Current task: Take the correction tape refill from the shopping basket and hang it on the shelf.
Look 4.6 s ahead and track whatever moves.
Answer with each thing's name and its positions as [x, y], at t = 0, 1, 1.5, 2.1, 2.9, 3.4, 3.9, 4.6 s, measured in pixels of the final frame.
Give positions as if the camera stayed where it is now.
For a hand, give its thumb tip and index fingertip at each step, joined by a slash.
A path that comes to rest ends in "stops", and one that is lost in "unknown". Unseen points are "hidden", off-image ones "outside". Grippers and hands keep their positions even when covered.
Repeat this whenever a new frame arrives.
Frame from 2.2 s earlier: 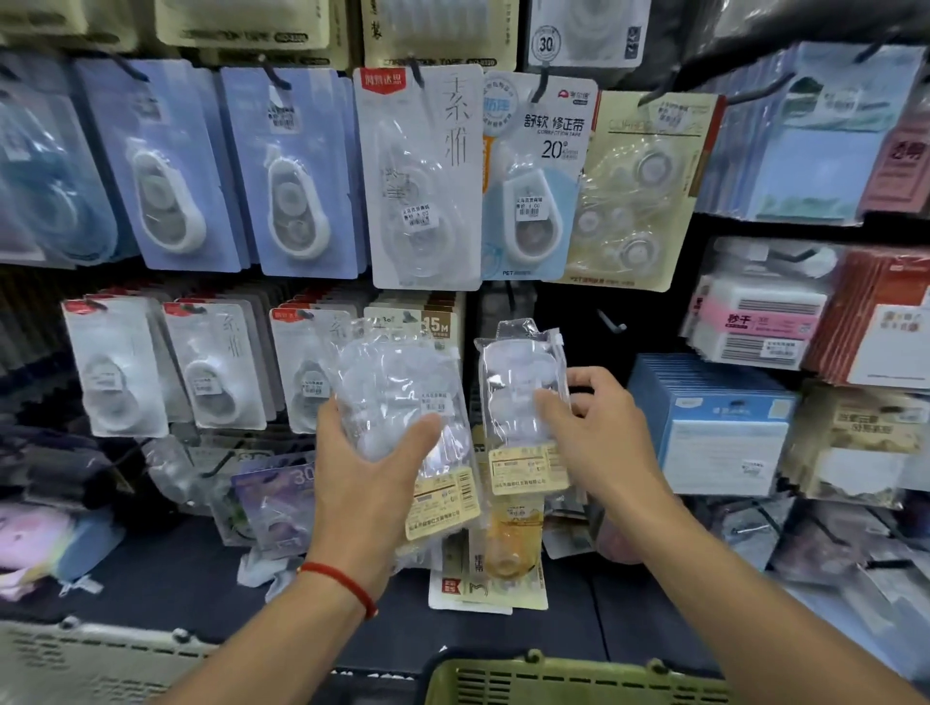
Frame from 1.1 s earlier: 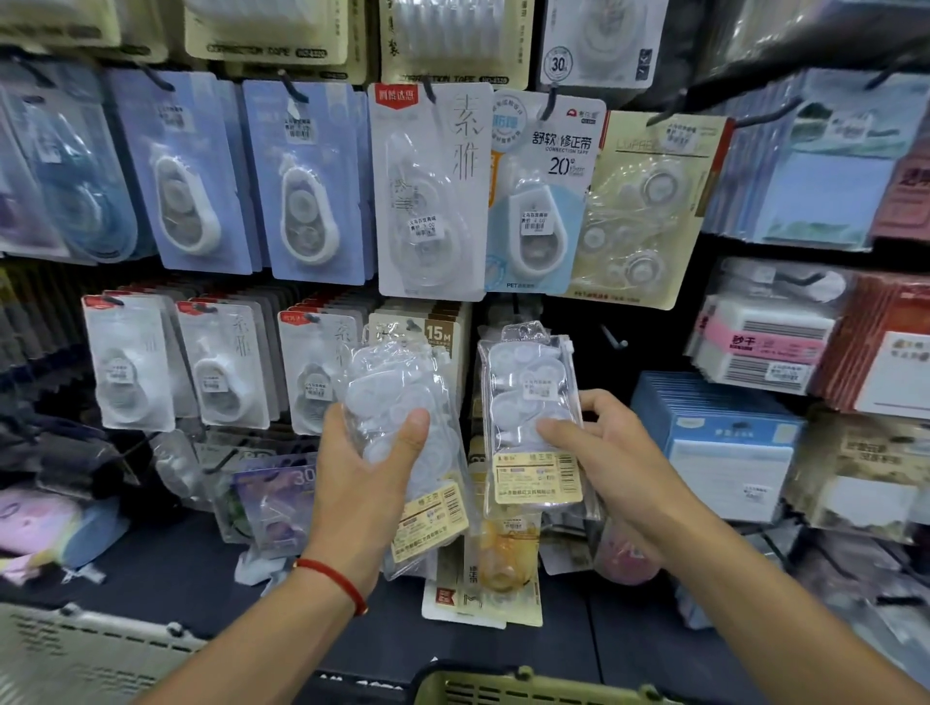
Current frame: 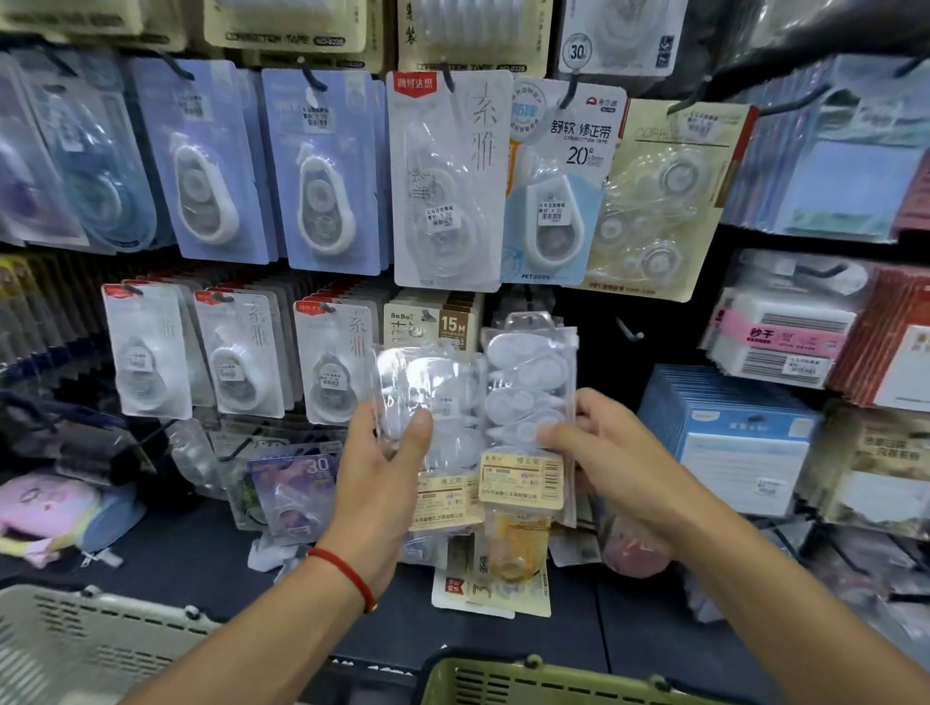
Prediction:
clear correction tape refill pack: [526, 420] [532, 334] hidden hidden hidden hidden hidden hidden
clear correction tape refill pack: [442, 436] [505, 437] [529, 419] hidden hidden hidden hidden hidden
clear correction tape refill pack: hidden [425, 419] [420, 419] [530, 414] [518, 371] [517, 343] [523, 404] [523, 404]
left hand: [425, 406]/[410, 390] [455, 410]/[424, 400] [421, 414]/[408, 392] [486, 472]/[476, 395] [431, 469]/[455, 399] [428, 484]/[453, 409] [432, 657]/[469, 618] outside
right hand: [538, 430]/[530, 419] [522, 428]/[531, 438] [552, 402]/[555, 420] [548, 402]/[555, 429] [511, 457]/[501, 395] [519, 424]/[511, 359] [567, 641]/[560, 634] outside

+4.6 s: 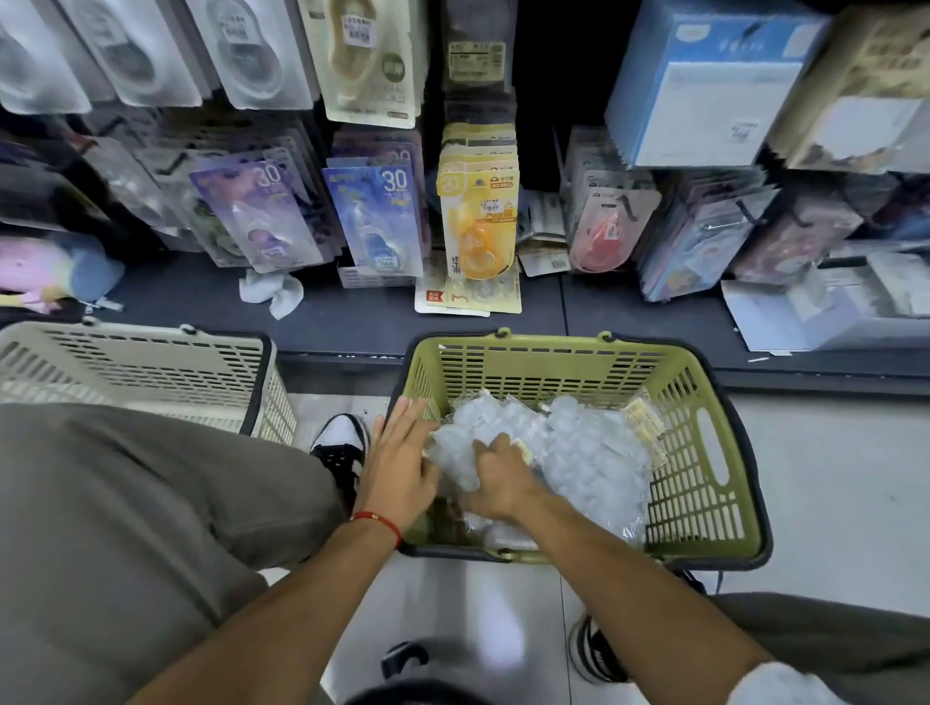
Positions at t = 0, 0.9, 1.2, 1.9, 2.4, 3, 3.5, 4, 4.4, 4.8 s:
clear correction tape refill pack: hidden hidden hidden [585, 454] [530, 353] [488, 97] outside outside outside [485, 10]
clear correction tape refill pack: hidden [489, 431] [532, 400] [468, 431] [468, 385] [411, 117] [356, 67] [338, 58] [343, 59] [343, 66]
clear correction tape refill pack: [462, 448] [422, 413] [436, 412] hidden hidden hidden hidden hidden hidden hidden
left hand: [421, 465]/[438, 426] [431, 421]/[419, 407] [430, 410]/[420, 406] [462, 419]/[449, 413] [458, 374]/[450, 370] [396, 59]/[387, 63] [332, 19]/[324, 21] [318, 3]/[301, 2] [327, 6]/[308, 6] outside/[307, 9]
right hand: [453, 495]/[477, 455] [495, 467]/[512, 422] [538, 419]/[543, 419] [576, 445]/[598, 416] [552, 380]/[542, 351] [500, 101]/[509, 95] outside outside [511, 0]/[504, 0] outside/[505, 13]

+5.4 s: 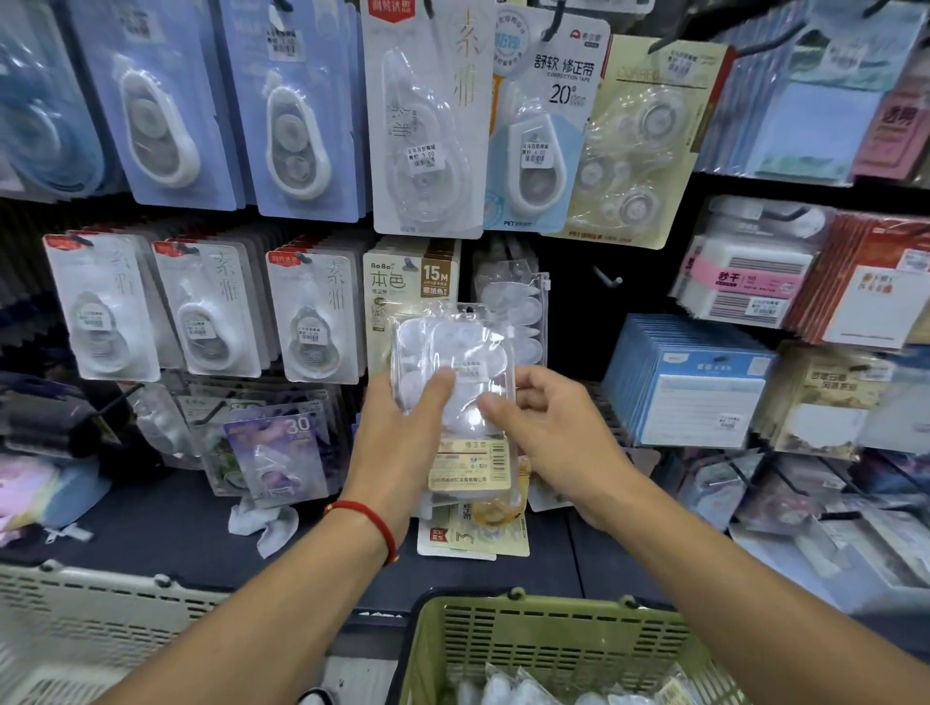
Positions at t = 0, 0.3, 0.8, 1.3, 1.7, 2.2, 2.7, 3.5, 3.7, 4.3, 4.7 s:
clear correction tape refill pack: [471, 403] [520, 361] [508, 336] hidden hidden hidden hidden hidden hidden hidden hidden
clear correction tape refill pack: hidden [411, 384] [412, 381] [506, 365] [517, 359] [507, 299] hidden hidden hidden hidden hidden
clear correction tape refill pack: hidden hidden hidden [418, 375] [409, 373] [485, 378] [516, 361] [507, 306] [500, 326] stops
left hand: [440, 364]/[428, 368] [397, 365]/[397, 382] [392, 376]/[395, 379] [426, 373]/[402, 361] [414, 376]/[394, 355] [467, 400]/[461, 352] [474, 418]/[468, 355] [419, 428]/[432, 344] [417, 437]/[436, 359] outside outside
right hand: [483, 392]/[485, 383] [534, 344]/[536, 339] [528, 366]/[548, 343] [523, 354]/[521, 354] [540, 340]/[535, 341] [500, 375]/[499, 383] [537, 338]/[528, 366] [512, 384]/[490, 327] [513, 394]/[491, 343] outside outside

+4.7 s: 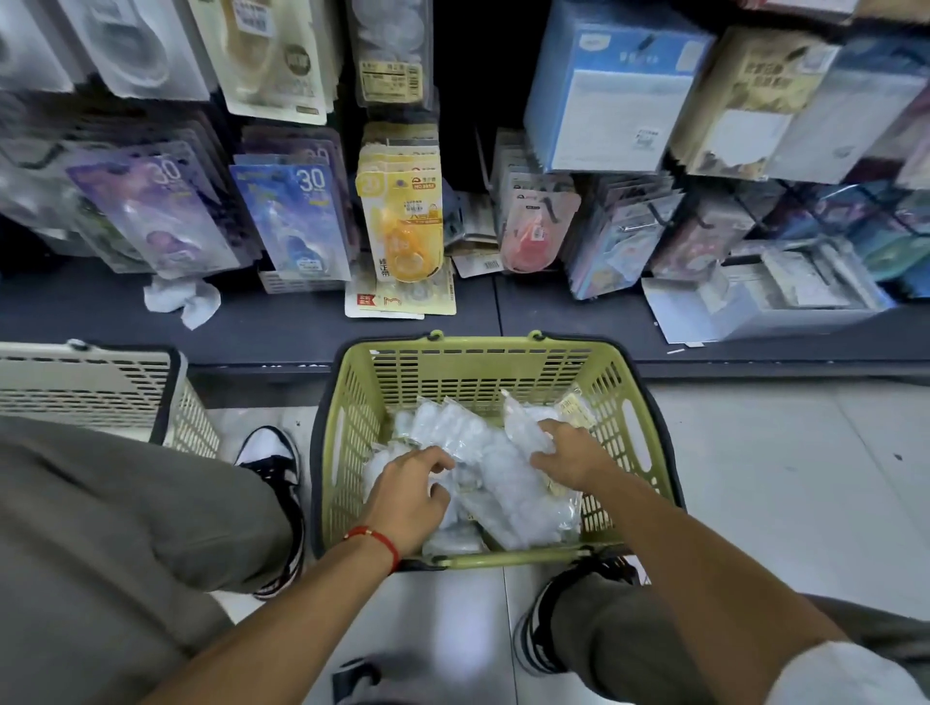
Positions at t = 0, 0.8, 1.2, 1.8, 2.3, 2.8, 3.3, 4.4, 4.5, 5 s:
clear correction tape refill pack: hidden [497, 464] [475, 404] [388, 180] [375, 0] [376, 5] outside hidden hidden hidden
clear correction tape refill pack: [526, 432] [411, 465] [410, 439] [210, 66] outside outside outside outside outside hidden
clear correction tape refill pack: hidden hidden hidden hidden hidden hidden [231, 14] [287, 56] [316, 66] [379, 9]
left hand: [434, 486]/[453, 465] [415, 447]/[407, 442] [408, 402]/[408, 408] [354, 100]/[299, 112] outside outside outside/[253, 1] [274, 23]/[246, 7] [305, 38]/[266, 20] [243, 31]/outside
right hand: [532, 456]/[538, 429] [505, 507]/[524, 469] [507, 423]/[487, 402] [391, 174]/[414, 171] [411, 5]/outside [409, 0]/outside [358, 75]/[367, 65] [340, 84]/[349, 86] [325, 86]/[332, 89] [393, 6]/[392, 18]

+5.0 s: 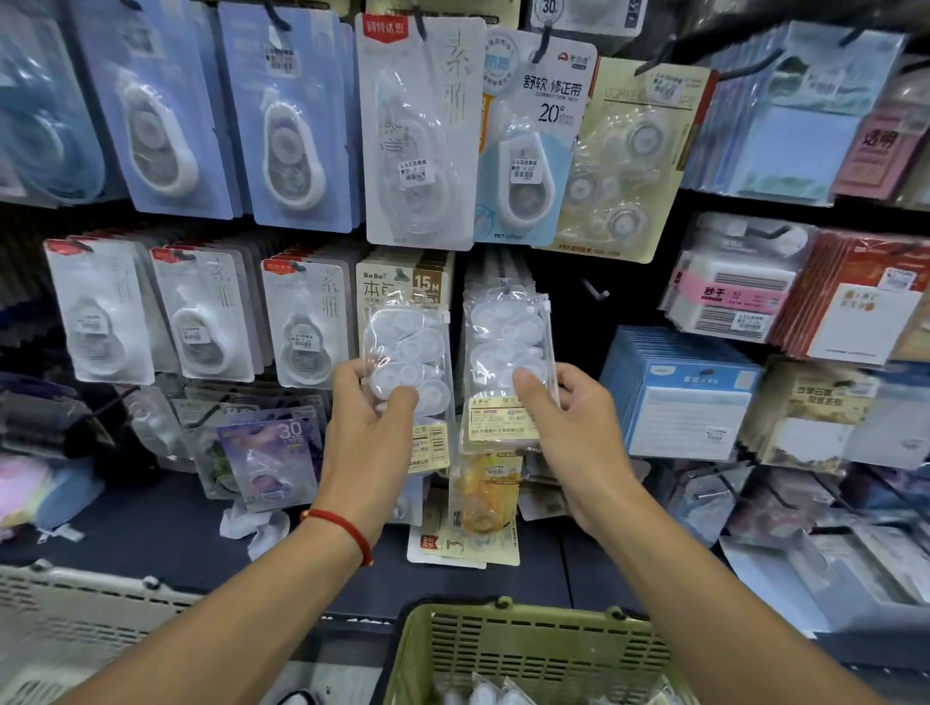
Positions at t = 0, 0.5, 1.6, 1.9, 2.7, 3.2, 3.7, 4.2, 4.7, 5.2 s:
clear correction tape refill pack: [507, 369] [498, 306] hidden hidden hidden hidden hidden hidden hidden hidden
clear correction tape refill pack: [410, 385] [473, 394] [497, 338] [490, 359] stops
clear correction tape refill pack: hidden hidden hidden hidden hidden hidden hidden outside outside [558, 519]
clear correction tape refill pack: hidden hidden hidden hidden outside outside outside outside outside [505, 590]
left hand: [408, 383]/[392, 364] [454, 406]/[456, 367] [412, 444]/[422, 366] [447, 513]/[460, 463] outside outside outside outside outside [511, 487]/[478, 474]
right hand: [518, 368]/[513, 370] [481, 401]/[482, 409] [503, 431]/[483, 371] [539, 522]/[518, 502] outside outside outside outside outside [559, 504]/[573, 525]

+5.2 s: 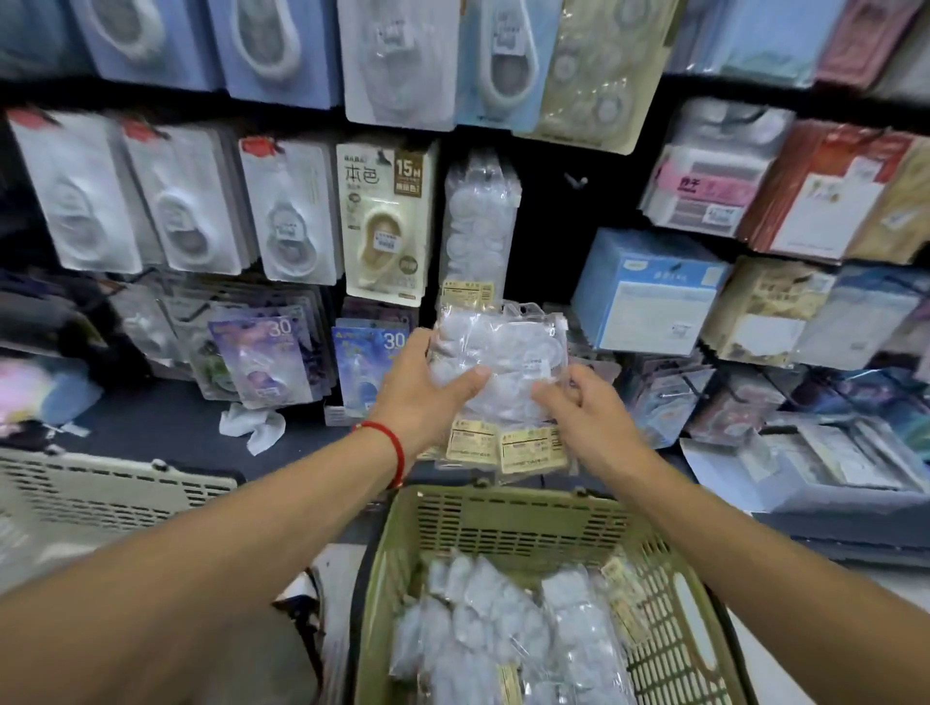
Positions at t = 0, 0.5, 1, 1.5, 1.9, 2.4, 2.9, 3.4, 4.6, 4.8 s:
clear correction tape refill pack: [529, 392] [487, 261] [483, 237] stops
clear correction tape refill pack: [468, 381] [389, 246] [391, 232] [484, 215] [571, 220] [590, 230] [593, 132] [593, 132] hidden hidden
clear correction tape refill pack: hidden [337, 272] [347, 271] [402, 281] [420, 280] [433, 283] [482, 295] [563, 272] [554, 246] [554, 246]
left hand: [487, 363]/[458, 354] [377, 252]/[344, 241] [388, 246]/[351, 235] [406, 268]/[392, 247] [421, 271]/[412, 241] [431, 276]/[428, 241] [480, 286]/[463, 252] [526, 334]/[532, 264] [467, 454]/[490, 416] [417, 576]/[427, 520]
right hand: [531, 380]/[543, 398] [512, 249]/[498, 259] [478, 278]/[482, 265] [508, 261]/[505, 269] [590, 262]/[587, 274] [604, 265]/[597, 287] [510, 296]/[510, 298] [591, 261]/[579, 278] [590, 479]/[581, 468] [648, 565]/[647, 522]

